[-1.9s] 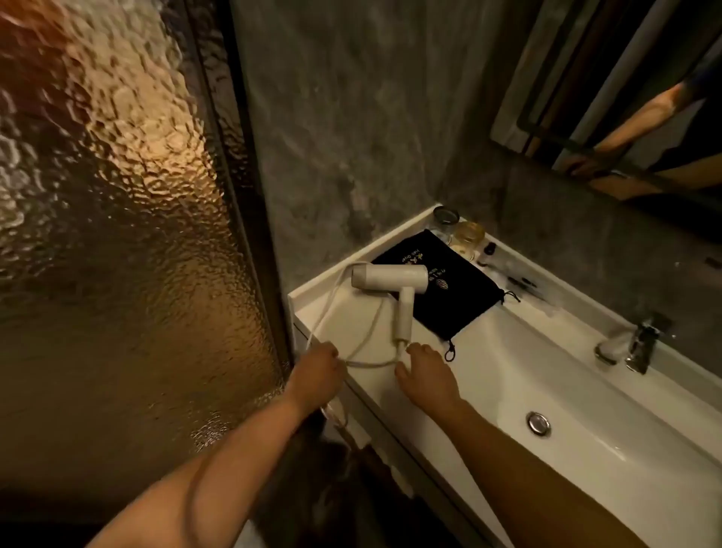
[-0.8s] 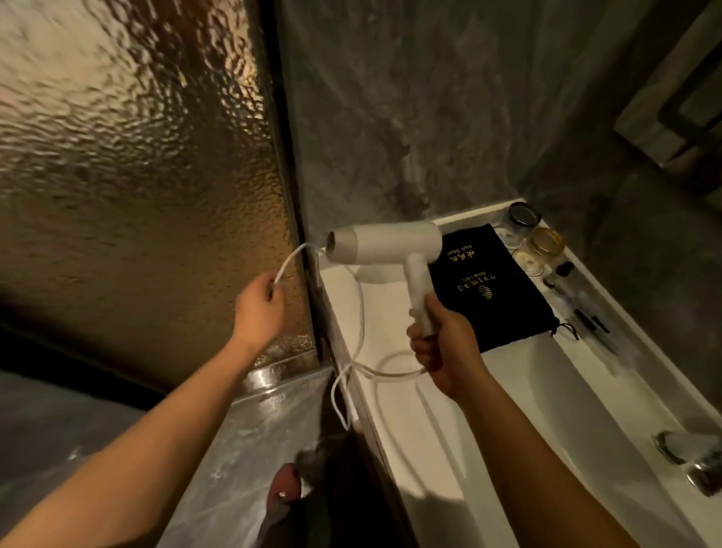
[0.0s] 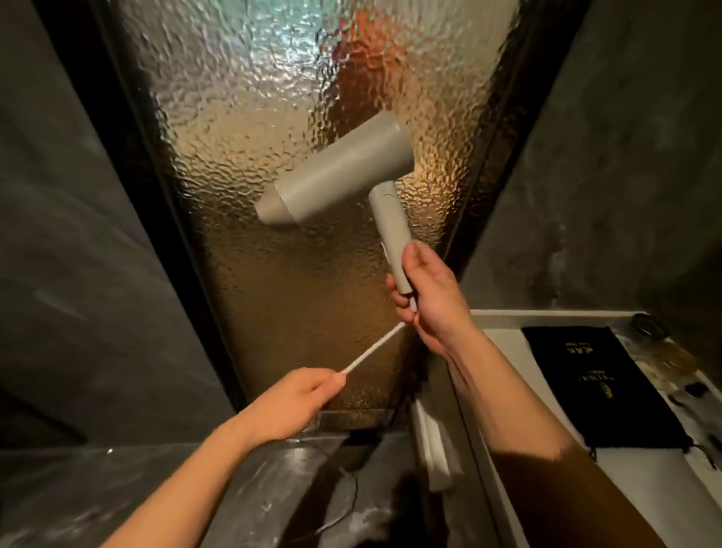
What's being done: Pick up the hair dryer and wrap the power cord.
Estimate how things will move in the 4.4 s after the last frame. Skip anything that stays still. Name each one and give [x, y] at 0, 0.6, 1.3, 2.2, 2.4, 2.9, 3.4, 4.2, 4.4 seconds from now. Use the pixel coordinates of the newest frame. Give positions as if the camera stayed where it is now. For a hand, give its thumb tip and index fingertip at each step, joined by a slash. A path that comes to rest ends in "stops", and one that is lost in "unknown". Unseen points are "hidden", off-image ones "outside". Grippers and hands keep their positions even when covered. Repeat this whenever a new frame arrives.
white hair dryer with cord: [359, 173] [266, 333] [303, 416] outside outside [428, 365] [344, 511] [417, 374] [412, 392]
left hand: [346, 374]/[329, 406] [276, 389]/[251, 389] [361, 387]/[372, 400] [435, 406]/[384, 385] [429, 418]/[392, 415] [417, 470]/[405, 497] [413, 389]/[364, 372] [437, 470]/[424, 491] [424, 429]/[398, 433]
right hand: [402, 247]/[391, 252] [344, 375]/[347, 376] [457, 448]/[439, 475] [461, 472]/[476, 492] [489, 476]/[502, 509] [503, 400]/[495, 417] [433, 454]/[425, 461] [488, 406]/[478, 398] [454, 415]/[454, 410]

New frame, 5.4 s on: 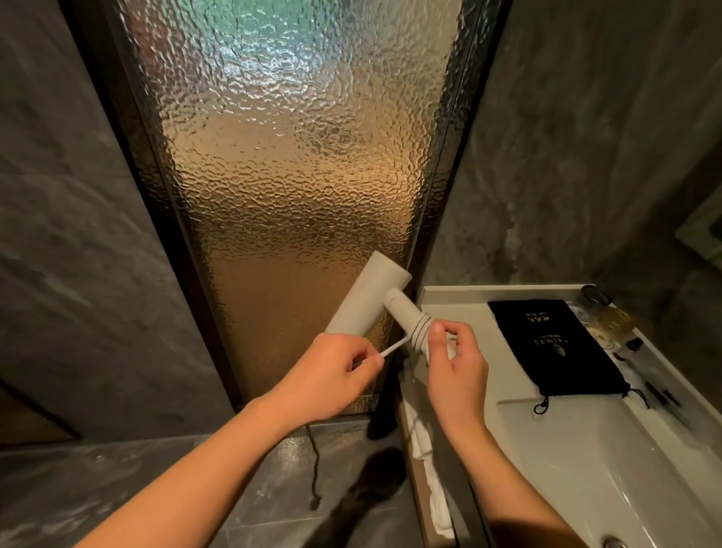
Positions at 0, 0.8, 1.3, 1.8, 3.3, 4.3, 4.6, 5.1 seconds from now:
white hair dryer with cord: [376, 295] [333, 341] [372, 280] [345, 365] [355, 352] [393, 293] [393, 327] [328, 412]
right hand: [438, 326]/[431, 327] [443, 333]/[421, 342] [446, 317]/[434, 324] [408, 349]/[407, 352] [408, 353]/[409, 349] [478, 335]/[459, 339] [459, 352]/[453, 357] [426, 370]/[412, 380]

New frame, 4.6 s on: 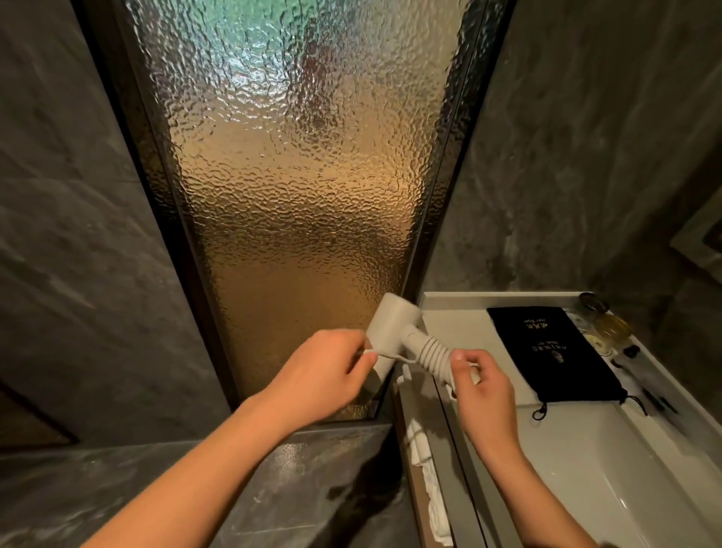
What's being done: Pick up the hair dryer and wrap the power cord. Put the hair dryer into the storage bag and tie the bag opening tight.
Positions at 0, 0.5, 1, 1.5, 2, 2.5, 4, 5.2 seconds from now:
white hair dryer with cord: [394, 330] [331, 412] [388, 297] [383, 332] [324, 405] [349, 329] [379, 312] [628, 370]
left hand: [379, 352]/[368, 365] [388, 317]/[361, 297] [382, 351]/[379, 362] [369, 348]/[356, 359] [365, 331]/[362, 325] [375, 357]/[384, 363] [409, 351]/[419, 344] [519, 374]/[525, 376]
right hand: [458, 356]/[452, 360] [427, 372]/[413, 383] [476, 337]/[455, 342] [447, 361]/[440, 364] [430, 381]/[415, 382] [458, 354]/[433, 354] [401, 351]/[421, 344] [641, 428]/[657, 414]

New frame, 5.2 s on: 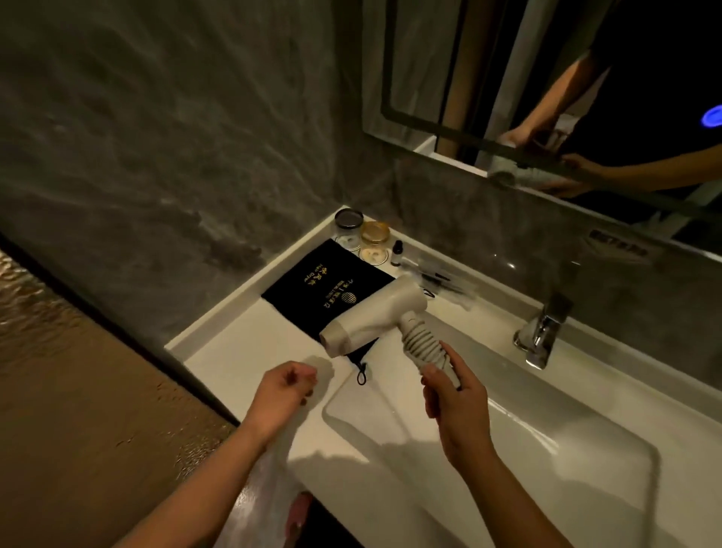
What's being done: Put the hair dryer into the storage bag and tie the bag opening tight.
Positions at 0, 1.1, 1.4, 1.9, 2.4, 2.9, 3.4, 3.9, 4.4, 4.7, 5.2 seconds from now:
white hair dryer with cord: [388, 313] [430, 320] [407, 310] [389, 311] [380, 319] [358, 337] hidden hidden hidden hidden hidden
black drawstring storage bag: [328, 293] [333, 293] [334, 291] [323, 295] [330, 294] [322, 297] [329, 308] [330, 310] [314, 301] [313, 306] [316, 315]
left hand: [310, 382]/[316, 381] [359, 320]/[357, 325] [358, 312]/[357, 314] [369, 315]/[362, 299] [360, 304]/[366, 297] [334, 327]/[342, 323] [338, 374]/[307, 381] [318, 363]/[318, 367] [249, 274]/[261, 286] [218, 277]/[226, 302] [212, 293]/[201, 324]
right hand: [425, 370]/[429, 343] [431, 357]/[461, 353] [400, 346]/[423, 337] [377, 344]/[395, 341] [374, 337]/[387, 329] [354, 335]/[352, 318] [406, 326]/[400, 337] [384, 290]/[386, 324] [365, 222]/[373, 264] [360, 232]/[374, 268] [382, 268]/[381, 290]

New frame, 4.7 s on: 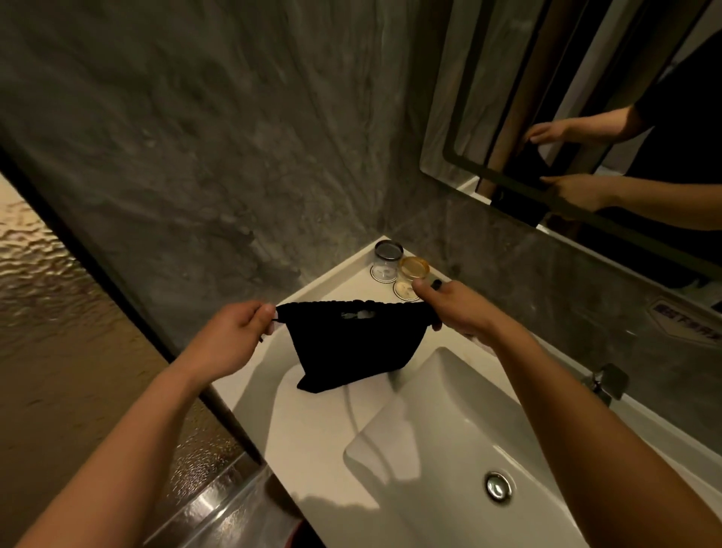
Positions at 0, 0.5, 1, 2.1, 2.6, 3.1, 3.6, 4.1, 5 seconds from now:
black drawstring storage bag: [355, 342] [358, 354] [357, 357] [360, 343] [359, 344] [360, 342] [359, 349] [358, 362] [360, 423]
left hand: [271, 303]/[274, 329] [264, 318]/[248, 349] [266, 321]/[257, 352] [272, 305]/[287, 318] [267, 299]/[280, 312] [244, 295]/[257, 308] [238, 289]/[244, 301] [267, 272]/[261, 301] [311, 401]/[298, 407]
right hand: [418, 276]/[428, 315] [438, 317]/[431, 337] [445, 325]/[444, 339] [440, 313]/[429, 321] [450, 301]/[447, 307] [519, 277]/[510, 279] [532, 278]/[516, 273] [441, 315]/[441, 326] [421, 403]/[413, 418]

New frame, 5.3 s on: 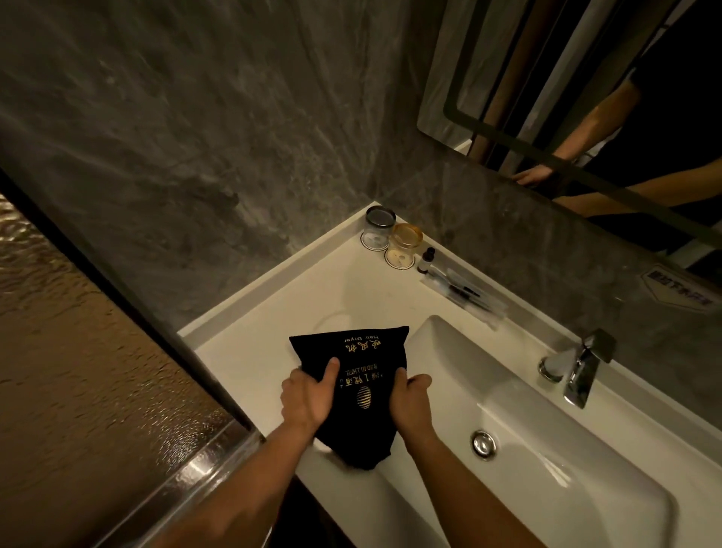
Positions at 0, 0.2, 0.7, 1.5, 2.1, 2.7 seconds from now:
black drawstring storage bag: [358, 391] [360, 390] [358, 385] outside outside outside
left hand: [335, 353]/[310, 378] [336, 358]/[309, 372] [329, 365]/[325, 354] [592, 514]/[582, 483] outside outside
right hand: [401, 367]/[404, 384] [403, 361]/[406, 382] [398, 361]/[382, 375] outside outside outside

